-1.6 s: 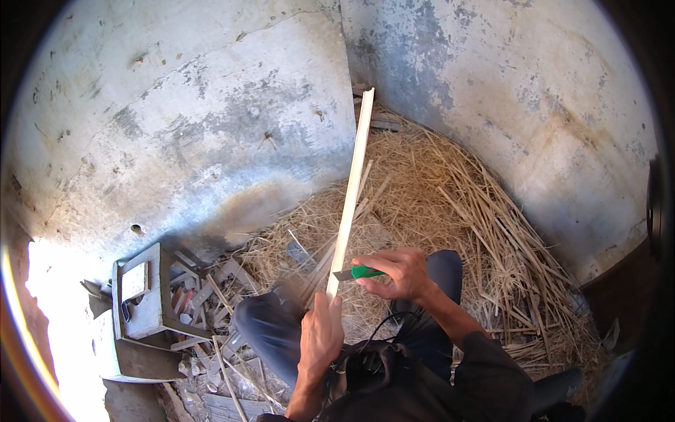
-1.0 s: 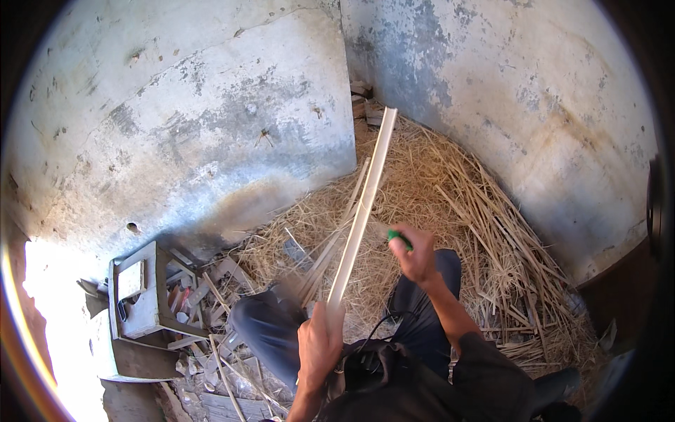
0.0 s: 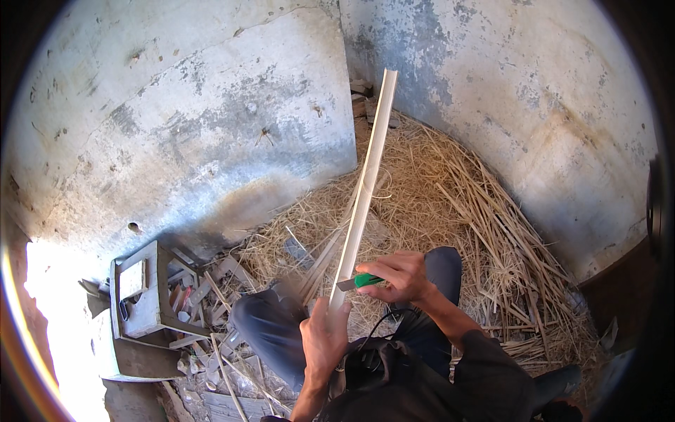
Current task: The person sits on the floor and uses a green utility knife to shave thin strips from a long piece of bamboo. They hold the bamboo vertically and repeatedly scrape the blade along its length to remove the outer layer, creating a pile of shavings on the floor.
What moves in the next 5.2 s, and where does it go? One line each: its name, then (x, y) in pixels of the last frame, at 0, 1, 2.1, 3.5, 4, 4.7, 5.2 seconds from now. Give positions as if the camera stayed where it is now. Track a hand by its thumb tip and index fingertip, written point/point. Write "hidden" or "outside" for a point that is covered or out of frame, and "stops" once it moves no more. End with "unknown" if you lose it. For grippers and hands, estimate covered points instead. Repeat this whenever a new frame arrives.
long split bamboo strip: (362, 206) (362, 233) (352, 215) (351, 234) (349, 257) (345, 226) (349, 224)
green utility knife: (365, 281) (400, 225) (366, 275) (383, 231) (427, 161) (356, 274) (363, 272)
left hand: (346, 306)/(335, 313) (342, 329)/(332, 335) (340, 299)/(332, 306) (336, 313)/(325, 317) (333, 327)/(322, 332) (338, 298)/(327, 306) (341, 306)/(335, 313)
right hand: (358, 287)/(361, 271) (391, 228)/(390, 218) (361, 284)/(352, 265) (377, 237)/(376, 218) (416, 164)/(420, 160) (349, 283)/(353, 267) (355, 279)/(359, 264)

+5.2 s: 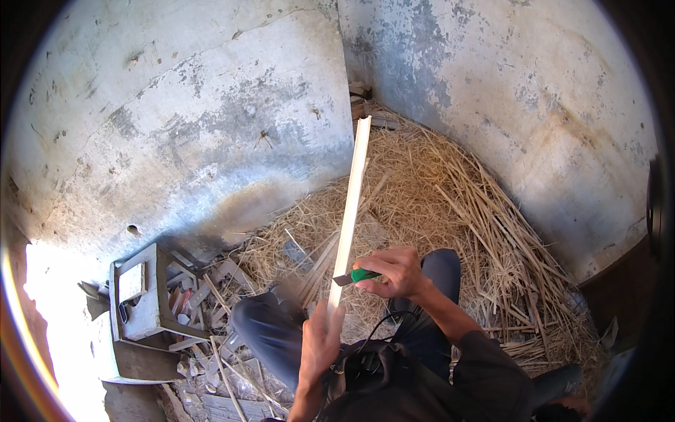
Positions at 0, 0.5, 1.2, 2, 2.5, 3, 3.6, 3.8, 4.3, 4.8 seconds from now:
long split bamboo strip: (348, 227) (342, 239) (343, 260) (333, 258) (341, 272) (318, 249) (319, 240) (322, 249) (327, 233) (343, 251)
green utility knife: (362, 275) (357, 277) (379, 227) (410, 214) (418, 219) (442, 208) (473, 210) (473, 213) (485, 208) (466, 196)
left hand: (340, 309)/(334, 315) (335, 316)/(331, 318) (331, 335)/(328, 345) (310, 299)/(306, 297) (313, 293)/(310, 288) (349, 312)/(339, 308) (436, 304)/(417, 298) (429, 297)/(417, 293) (313, 248)/(304, 240) (290, 305)/(265, 303)
right hand: (354, 282)/(358, 267) (353, 282)/(357, 266) (373, 234)/(374, 221) (395, 215)/(399, 192) (403, 219)/(398, 208) (415, 206)/(415, 196) (447, 201)/(448, 193) (448, 205)/(449, 197) (461, 199)/(463, 190) (443, 194)/(443, 185)

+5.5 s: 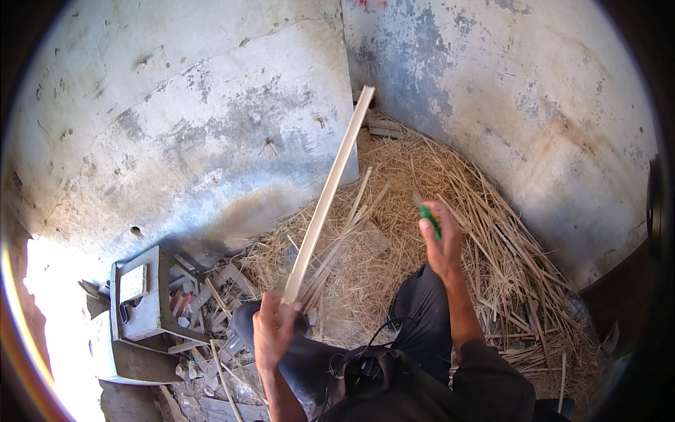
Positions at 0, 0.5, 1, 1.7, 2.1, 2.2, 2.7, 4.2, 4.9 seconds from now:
long split bamboo strip: (324, 206) (358, 181) (370, 169) (378, 185) (381, 181) (387, 178) (384, 178) (352, 194) (363, 186)
green utility knife: (429, 218) (362, 281) (363, 288) (397, 252) (385, 263) (377, 276) (372, 283) (395, 240) (366, 288)
left hand: (299, 305)/(288, 298) (341, 310)/(331, 295) (342, 308)/(329, 299) (344, 327)/(338, 319) (344, 314)/(336, 302) (348, 311)/(338, 297) (351, 310)/(340, 297) (344, 316)/(331, 308) (355, 305)/(330, 296)
right hand: (419, 220)/(424, 205) (357, 285)/(359, 272) (358, 292)/(358, 279) (384, 264)/(387, 250) (376, 270)/(378, 256) (371, 280)/(372, 265) (366, 288)/(371, 272) (386, 248)/(387, 236) (360, 296)/(359, 282)

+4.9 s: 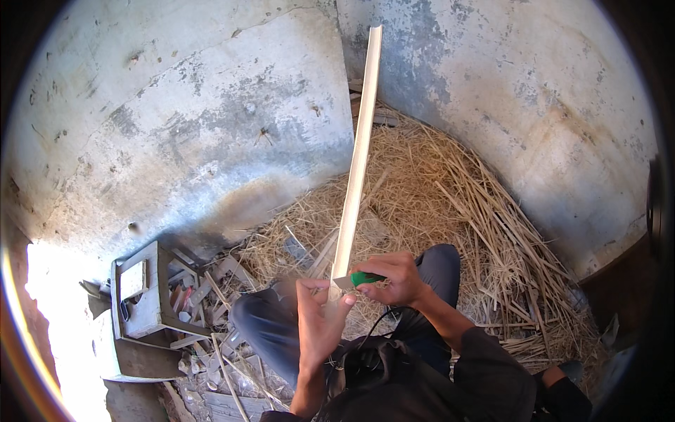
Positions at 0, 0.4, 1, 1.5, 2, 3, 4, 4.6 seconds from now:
long split bamboo strip: (358, 174) (356, 180) (351, 188) (358, 192) (366, 191) (377, 190) (364, 189) (369, 189)
green utility knife: (363, 279) (364, 276) (360, 271) (384, 241) (370, 261) (374, 269) (364, 277) (368, 278)
left hand: (352, 296)/(326, 287) (349, 292)/(326, 289) (344, 293)/(322, 293) (347, 308)/(329, 291) (349, 284)/(340, 275) (350, 304)/(344, 300) (343, 304)/(331, 303) (347, 306)/(338, 306)
right hand: (357, 286)/(356, 273) (360, 281)/(359, 268) (357, 273)/(358, 258) (376, 247)/(378, 234) (365, 267)/(368, 252) (369, 274)/(374, 258) (357, 287)/(360, 267) (361, 285)/(365, 266)

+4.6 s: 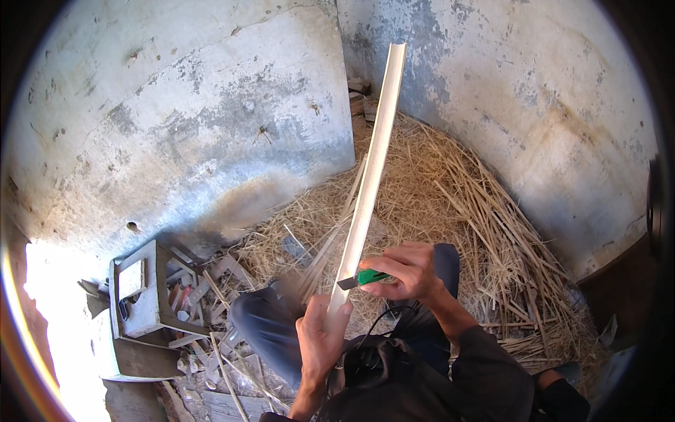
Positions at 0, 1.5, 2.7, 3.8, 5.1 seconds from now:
long split bamboo strip: (369, 188) (358, 234) (363, 197) (372, 228) (369, 233)
green utility knife: (368, 277) (401, 202) (369, 268) (412, 213) (387, 244)
left hand: (347, 305)/(337, 306) (337, 332)/(329, 332) (349, 293)/(349, 284) (349, 318)/(352, 313) (344, 314)/(343, 310)
right hand: (361, 285)/(365, 265) (390, 207)/(396, 195) (360, 273)/(365, 256) (399, 219)/(401, 204) (376, 253)/(385, 239)

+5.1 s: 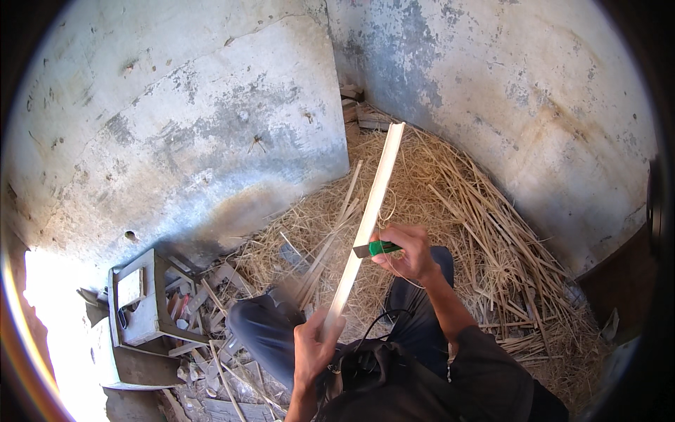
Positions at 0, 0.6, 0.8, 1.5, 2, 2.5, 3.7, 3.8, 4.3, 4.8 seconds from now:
long split bamboo strip: (363, 238) (358, 253) (382, 281) (351, 239) (354, 230) (348, 239) (355, 249) (354, 248) (338, 246) (336, 243)
green utility knife: (380, 248) (387, 232) (433, 170) (371, 242) (365, 258) (364, 257) (404, 198) (398, 205) (416, 196) (366, 233)
left hand: (340, 318)/(339, 314) (338, 335)/(343, 330) (341, 354)/(345, 350) (333, 320)/(326, 320) (335, 309)/(326, 318) (334, 315)/(325, 325) (335, 320)/(331, 332) (335, 320)/(331, 331) (325, 319)/(322, 328) (327, 318)/(324, 328)
right hand: (369, 257)/(378, 243) (381, 239)/(383, 223) (423, 171)/(421, 168) (363, 251)/(367, 235) (358, 267)/(363, 251) (357, 264)/(362, 249) (389, 203)/(380, 198) (382, 213)/(375, 208) (397, 204)/(391, 195) (355, 249)/(343, 224)

